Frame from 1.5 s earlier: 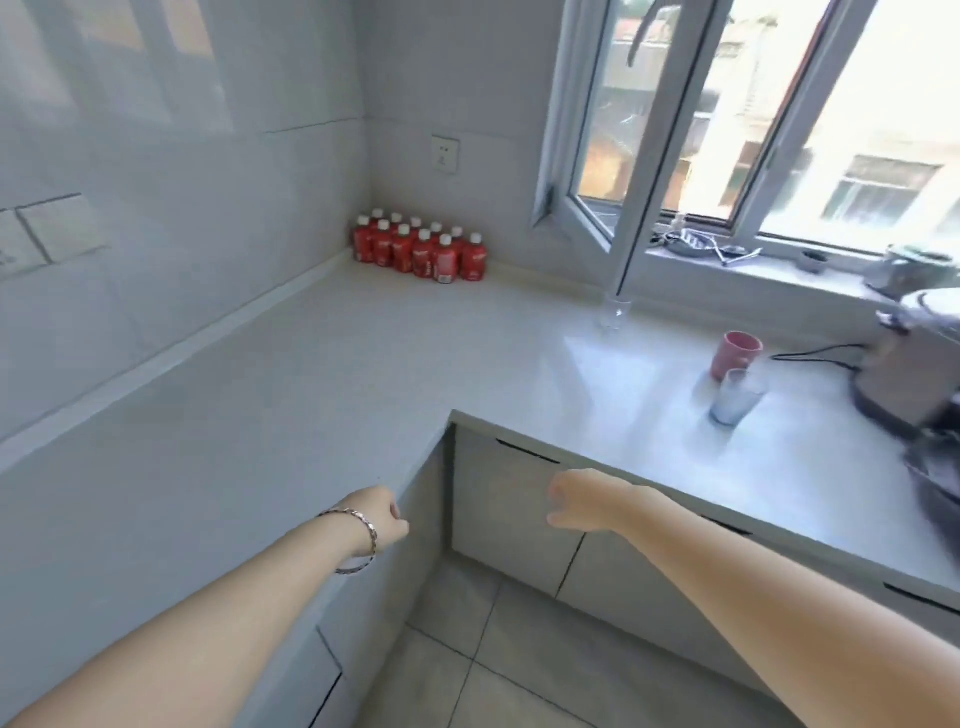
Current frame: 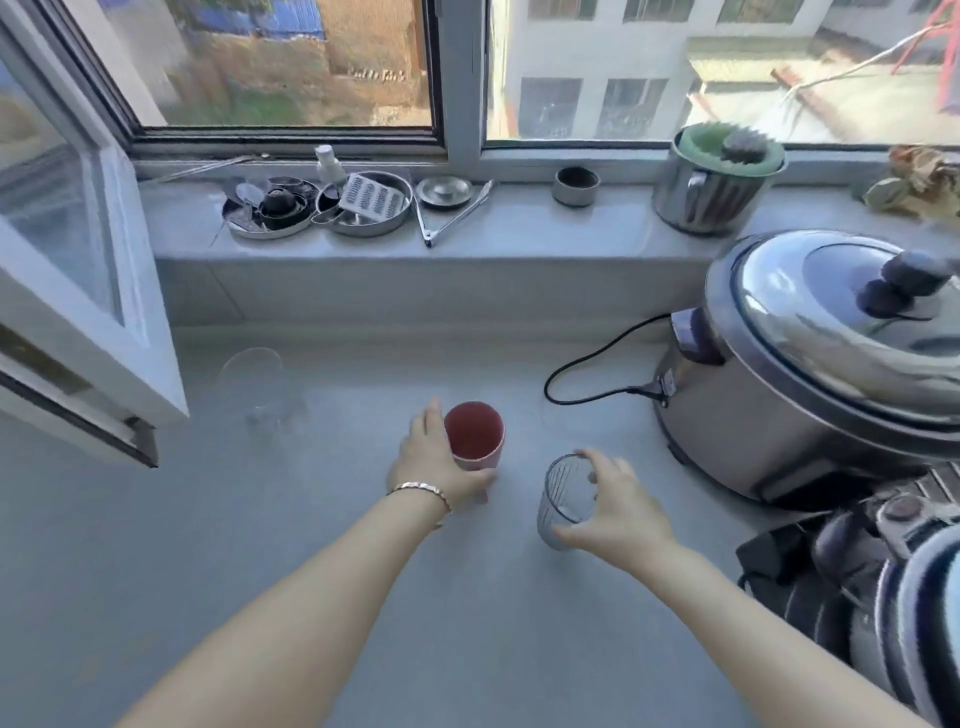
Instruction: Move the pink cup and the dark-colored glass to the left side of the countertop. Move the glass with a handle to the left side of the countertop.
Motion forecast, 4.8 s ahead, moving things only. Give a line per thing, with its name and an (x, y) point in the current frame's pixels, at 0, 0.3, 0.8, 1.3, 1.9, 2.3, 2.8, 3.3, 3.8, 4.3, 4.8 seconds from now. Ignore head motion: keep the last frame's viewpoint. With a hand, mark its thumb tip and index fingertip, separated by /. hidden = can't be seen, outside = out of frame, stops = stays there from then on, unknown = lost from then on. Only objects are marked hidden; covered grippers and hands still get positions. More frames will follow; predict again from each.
pink mug: (474, 444) (470, 452) outside hidden hidden hidden hidden hidden hidden hidden hidden
dark ribbed glass: (567, 500) (551, 473) outside hidden hidden hidden hidden hidden hidden hidden hidden
left hand: (494, 470)/(433, 397) (490, 473)/(445, 427) outside unknown
right hand: (553, 523)/(570, 444) (537, 501)/(548, 425) outside/(182, 641) unknown

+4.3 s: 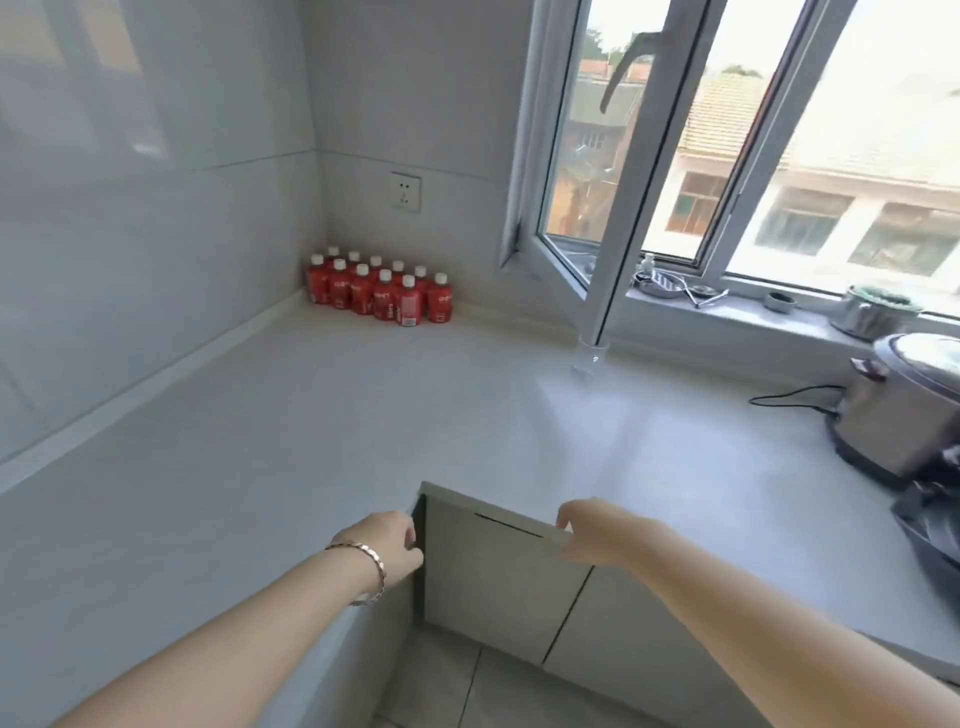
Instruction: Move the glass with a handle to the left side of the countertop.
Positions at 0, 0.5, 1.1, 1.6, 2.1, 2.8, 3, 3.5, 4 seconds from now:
clear glass with a handle: (590, 356) (590, 356) (590, 356) (587, 350) (617, 380) (382, 580) outside outside outside
left hand: (414, 547)/(412, 538) (514, 417)/(510, 418) (557, 391)/(553, 397) (565, 394)/(566, 393) (552, 416)/(543, 421) outside outside unknown
right hand: (571, 538)/(569, 529) (628, 442)/(632, 434) (629, 376)/(632, 364) (590, 355)/(594, 335) (624, 387)/(613, 364) (391, 619)/(342, 545) outside/(148, 717) outside outside

